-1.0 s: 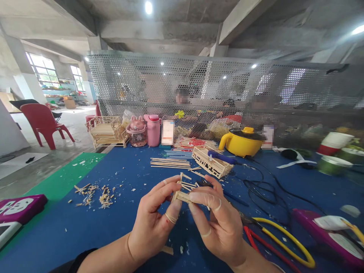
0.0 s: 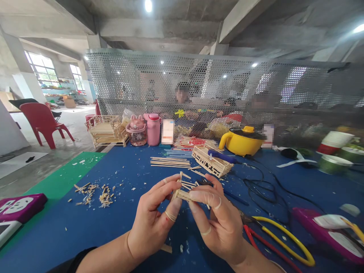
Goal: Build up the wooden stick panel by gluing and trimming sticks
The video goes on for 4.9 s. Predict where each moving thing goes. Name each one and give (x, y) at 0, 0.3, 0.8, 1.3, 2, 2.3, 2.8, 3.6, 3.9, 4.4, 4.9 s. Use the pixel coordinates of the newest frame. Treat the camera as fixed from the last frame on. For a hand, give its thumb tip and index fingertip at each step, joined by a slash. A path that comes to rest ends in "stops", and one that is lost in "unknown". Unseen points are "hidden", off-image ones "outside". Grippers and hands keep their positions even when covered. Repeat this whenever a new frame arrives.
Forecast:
wooden stick panel with frame: (176, 204) (176, 204) (176, 204) (171, 197) (172, 196) (175, 198) (177, 200) (177, 201) (177, 201) (177, 201) (167, 202)
left hand: (178, 199)/(183, 185) (178, 200)/(182, 185) (178, 200)/(183, 185) (172, 186)/(175, 173) (171, 188)/(175, 175) (174, 194)/(179, 181) (176, 197)/(182, 182) (176, 198)/(181, 182) (177, 197)/(182, 181) (176, 198)/(182, 183) (183, 219)/(200, 191)
right hand: (194, 201)/(189, 199) (194, 201)/(190, 200) (193, 202)/(189, 199) (196, 201)/(192, 193) (197, 193)/(206, 208) (190, 199)/(187, 192) (190, 197)/(186, 196) (190, 197)/(186, 197) (190, 197)/(187, 198) (191, 198)/(187, 198) (224, 175)/(223, 167)

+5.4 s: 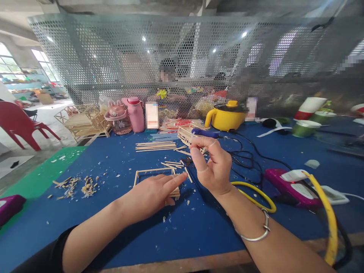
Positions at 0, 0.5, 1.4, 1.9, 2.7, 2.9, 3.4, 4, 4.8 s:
single wooden stick: hidden hidden (152, 144) (154, 162) (157, 177) (157, 177) (161, 176) (161, 128) (159, 179)
left hand: (171, 199)/(190, 176) (127, 157)/(129, 155) (144, 151)/(143, 146) (132, 159)/(134, 163) (131, 177)/(134, 178) (129, 179)/(132, 179) (124, 168)/(129, 163) (167, 139)/(173, 145) (126, 185)/(132, 182)
right hand: (193, 148)/(190, 142) (182, 147)/(181, 153) (162, 149)/(162, 144) (176, 157)/(171, 158) (183, 176)/(175, 172) (182, 177)/(175, 174) (185, 171)/(179, 172) (175, 156)/(169, 138) (182, 175)/(176, 174)

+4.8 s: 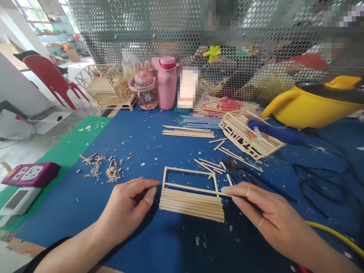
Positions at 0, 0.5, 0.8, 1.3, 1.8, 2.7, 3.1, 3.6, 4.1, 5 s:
single wooden stick: (195, 189) (195, 191) (194, 191) (193, 192) (193, 192) (193, 192) (199, 188) (196, 207) (198, 199) (238, 159)
left hand: (153, 190)/(161, 186) (159, 213)/(151, 172) (164, 218)/(152, 182) (163, 214)/(150, 181) (165, 212)/(155, 178) (164, 212)/(153, 179) (165, 214)/(153, 179) (235, 214)/(240, 225) (232, 205)/(236, 220) (224, 163)/(216, 180)
right hand: (234, 198)/(223, 193) (233, 200)/(223, 196) (232, 200)/(221, 197) (234, 202)/(222, 200) (228, 198)/(223, 202) (227, 197)/(222, 202) (234, 194)/(230, 199) (252, 222)/(241, 217) (248, 212)/(238, 211) (249, 194)/(250, 201)

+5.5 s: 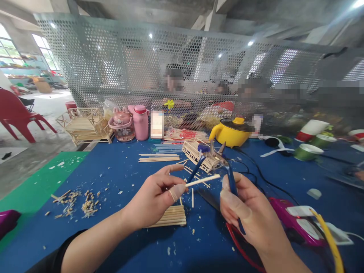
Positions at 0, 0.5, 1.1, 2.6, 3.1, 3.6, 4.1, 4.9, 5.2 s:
single wooden stick: (196, 182) (204, 194) (181, 169) (176, 187) (161, 195) hidden hidden (160, 205) (161, 205)
blue-handled cutting pliers: (217, 168) (214, 178) (202, 194) (205, 197) (208, 191) (207, 182) stops
left hand: (186, 184)/(189, 194) (195, 196)/(197, 213) (177, 173)/(175, 189) (177, 183)/(175, 199) (168, 199)/(182, 193) (169, 200)/(181, 189) (172, 196)/(181, 189) (135, 190)/(140, 189) (130, 188)/(137, 183)
right hand: (221, 186)/(225, 190) (201, 215)/(188, 173) (214, 220)/(196, 181) (208, 215)/(197, 212) (204, 199)/(213, 182) (192, 196)/(187, 192) (192, 194)/(182, 189) (199, 200)/(191, 185) (150, 198)/(148, 210)

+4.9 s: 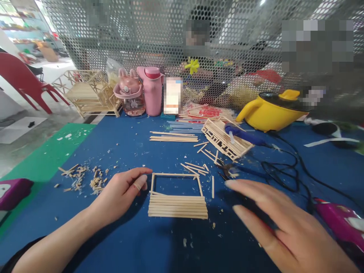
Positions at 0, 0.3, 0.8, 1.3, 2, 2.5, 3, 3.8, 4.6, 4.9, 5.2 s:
single wooden stick: (176, 196) (178, 195) (171, 173) (187, 167) (186, 181) (188, 199) (175, 192) stops
left hand: (147, 175)/(152, 173) (141, 173)/(149, 166) (142, 174)/(149, 167) (164, 159)/(168, 157) (157, 182)/(164, 175) (160, 202)/(174, 196) (149, 181)/(155, 175) (146, 192)/(155, 191) (151, 194)/(156, 194) stops
right hand: (235, 202)/(224, 179) (165, 187)/(163, 200) (164, 167)/(168, 178) (205, 179)/(195, 168) (231, 197)/(230, 157) (216, 199)/(208, 190) (205, 188)/(201, 191) (199, 189)/(195, 191) (206, 192)/(198, 192) (208, 192)/(203, 196) (207, 191)/(203, 195)

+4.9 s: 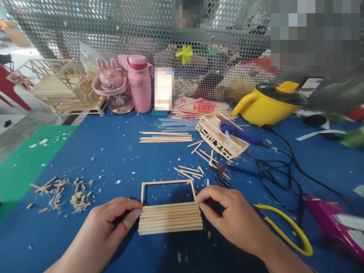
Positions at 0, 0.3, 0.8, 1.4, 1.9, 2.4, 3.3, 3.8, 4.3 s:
blue hot glue gun: (241, 133) (241, 133) (241, 133) (241, 133) (241, 133) (241, 133) (239, 133) (238, 123) (237, 132)
wooden lattice box model: (222, 138) (222, 138) (222, 138) (222, 138) (222, 138) (222, 138) (222, 138) (222, 138) (224, 147)
left hand: (141, 210)/(144, 211) (140, 210)/(145, 210) (136, 209)/(141, 209) (138, 211)/(140, 211) (135, 219)/(135, 186) (197, 246)/(188, 203) (189, 226)/(187, 201) (192, 228)/(188, 203) (183, 192)/(183, 183)
right hand: (204, 203)/(199, 208) (202, 201)/(198, 208) (201, 201)/(197, 206) (206, 202)/(197, 198) (220, 200)/(197, 190) (213, 190)/(202, 181) (233, 141)/(243, 123) (234, 127)/(235, 121) (242, 131)/(240, 124)

